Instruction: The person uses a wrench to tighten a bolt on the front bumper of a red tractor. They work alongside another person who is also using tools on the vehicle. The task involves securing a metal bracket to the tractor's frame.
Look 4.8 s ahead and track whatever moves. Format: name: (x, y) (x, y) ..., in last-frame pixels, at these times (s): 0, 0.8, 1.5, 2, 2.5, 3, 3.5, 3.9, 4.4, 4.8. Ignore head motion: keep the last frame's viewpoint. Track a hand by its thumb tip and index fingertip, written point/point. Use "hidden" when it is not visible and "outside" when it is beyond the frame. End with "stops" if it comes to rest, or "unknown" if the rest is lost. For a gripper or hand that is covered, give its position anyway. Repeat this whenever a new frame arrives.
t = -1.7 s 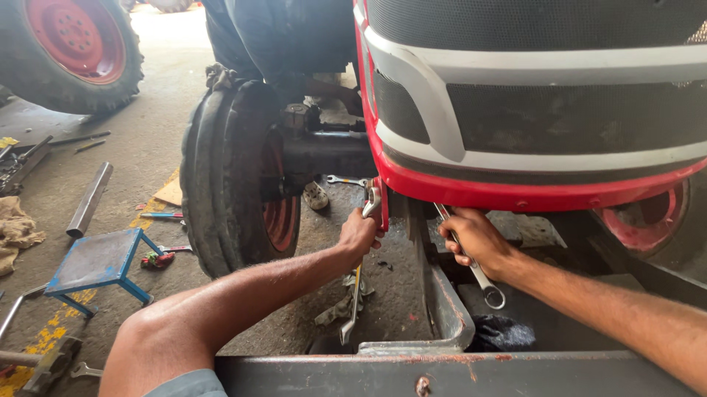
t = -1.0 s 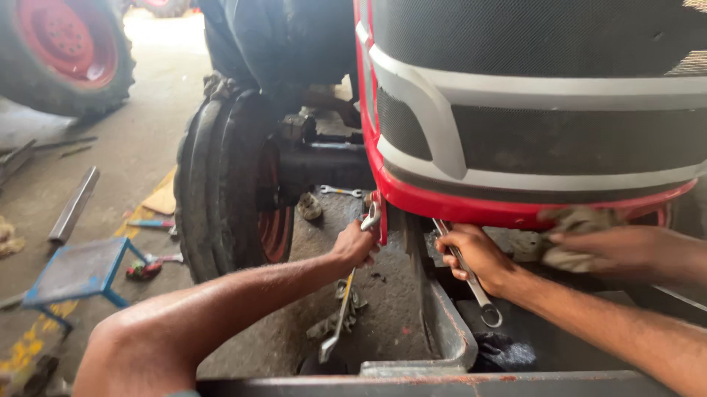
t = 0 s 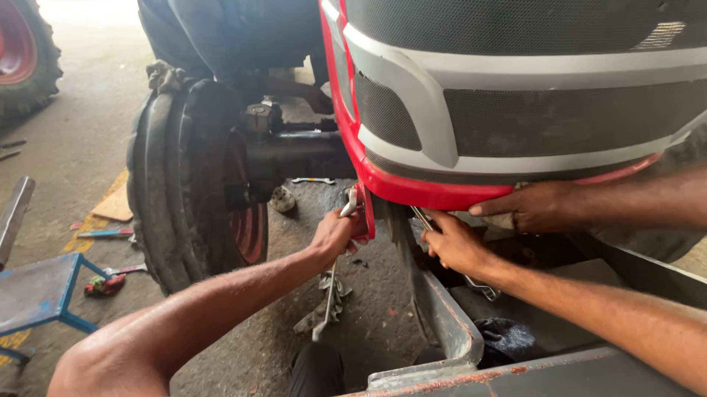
large ring wrench with yellow stripe: (334, 268) (356, 257) (353, 256) (351, 260) (352, 258) (348, 267) (234, 192) hidden hidden hidden
smaller ring wrench with red stripe: (447, 246) (450, 254) (396, 259) (396, 261) (415, 263) (422, 260) (439, 247) (234, 172) outside outside
left hand: (354, 216)/(363, 217) (341, 203)/(358, 212) (347, 203)/(362, 217) (347, 204)/(362, 222) (348, 204)/(362, 216) (348, 211)/(363, 223) (310, 225)/(324, 229) (71, 181)/(113, 193) (255, 378)/(268, 366) (340, 369)/(316, 365)
right hand: (431, 235)/(418, 202) (421, 228)/(420, 232) (384, 231)/(372, 232) (386, 231)/(377, 234) (405, 232)/(402, 214) (400, 240)/(395, 233) (419, 268)/(419, 274) (329, 368)/(328, 390) outside outside

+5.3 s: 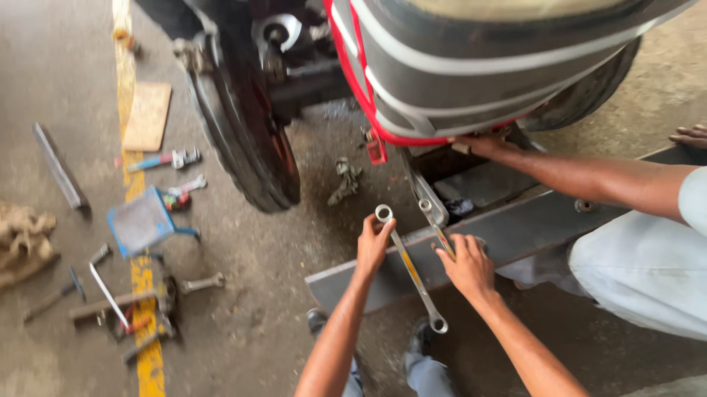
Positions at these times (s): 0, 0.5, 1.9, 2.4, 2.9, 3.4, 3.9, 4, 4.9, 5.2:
large ring wrench with yellow stripe: (410, 268) (409, 205) stops
smaller ring wrench with red stripe: (447, 247) (465, 209) stops
left hand: (391, 223)/(378, 217) (304, 230)/(316, 235) (362, 70)/(365, 89) (359, 73)/(362, 84) (361, 92)/(370, 86) (347, 86)/(359, 78) (348, 90)/(361, 81) (350, 88)/(365, 77) (363, 87)/(366, 84) (360, 78)/(361, 83)
right hand: (438, 251)/(451, 239) (384, 214)/(382, 213) outside (377, 83)/(401, 74) (354, 126)/(352, 115) (357, 132)/(353, 122) (363, 131)/(359, 121) (362, 132)/(357, 119) (372, 137)/(362, 119) (350, 145)/(343, 144)

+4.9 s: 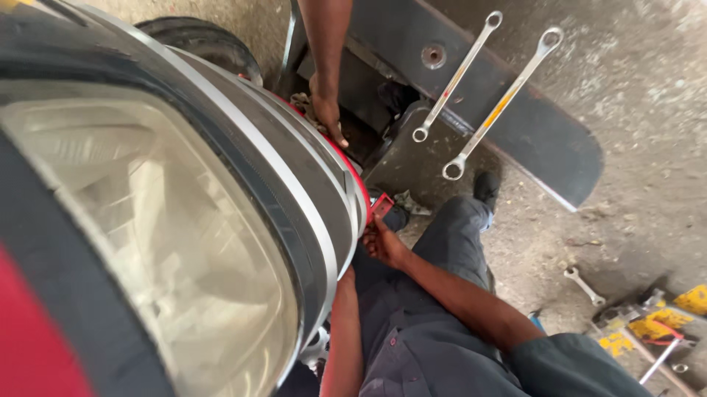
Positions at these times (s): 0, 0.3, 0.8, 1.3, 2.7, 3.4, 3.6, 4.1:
smaller ring wrench with red stripe: (457, 77) (457, 77) (457, 77) (456, 38) (539, 62) (404, 156) (404, 167) (400, 157)
left hand: (334, 246)/(328, 243) (327, 253)/(329, 249) (392, 206)/(391, 203) (406, 119)/(403, 115) (510, 215)/(520, 205) (403, 215)/(393, 232) (399, 209)/(392, 224) unknown
right hand: (377, 213)/(366, 232) (401, 231)/(402, 239) (486, 134)/(485, 130) (464, 33)/(455, 22) (545, 34)/(543, 49) (405, 152)/(388, 161) (402, 163)/(388, 174) (385, 160)/(392, 156)

